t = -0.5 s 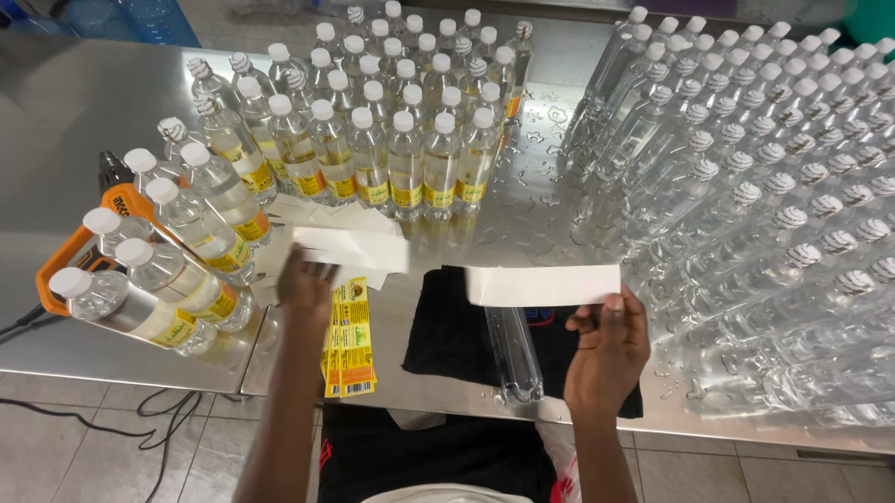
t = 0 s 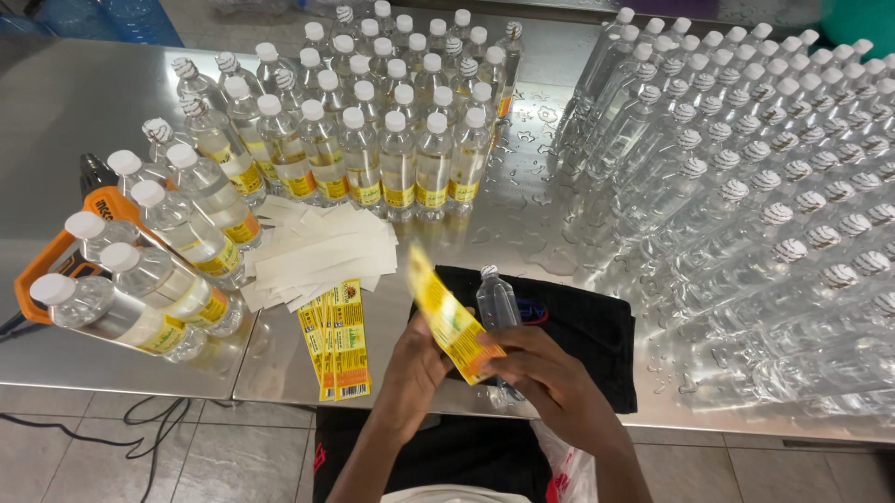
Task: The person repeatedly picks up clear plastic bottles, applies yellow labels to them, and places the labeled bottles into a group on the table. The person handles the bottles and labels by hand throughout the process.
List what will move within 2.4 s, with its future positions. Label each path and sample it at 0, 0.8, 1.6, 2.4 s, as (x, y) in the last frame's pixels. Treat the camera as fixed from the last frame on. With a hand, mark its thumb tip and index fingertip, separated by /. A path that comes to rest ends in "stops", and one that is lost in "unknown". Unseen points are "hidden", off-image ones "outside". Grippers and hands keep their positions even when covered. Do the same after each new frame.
yellow bottle label: (452, 320) (512, 344) (514, 360) (512, 360)
left hand: (423, 324)/(449, 302) (481, 343)/(486, 345) (484, 363)/(487, 374) (483, 363)/(486, 372)
right hand: (510, 371)/(484, 364) (576, 381)/(552, 354) (560, 349)/(552, 350) (555, 348)/(548, 348)

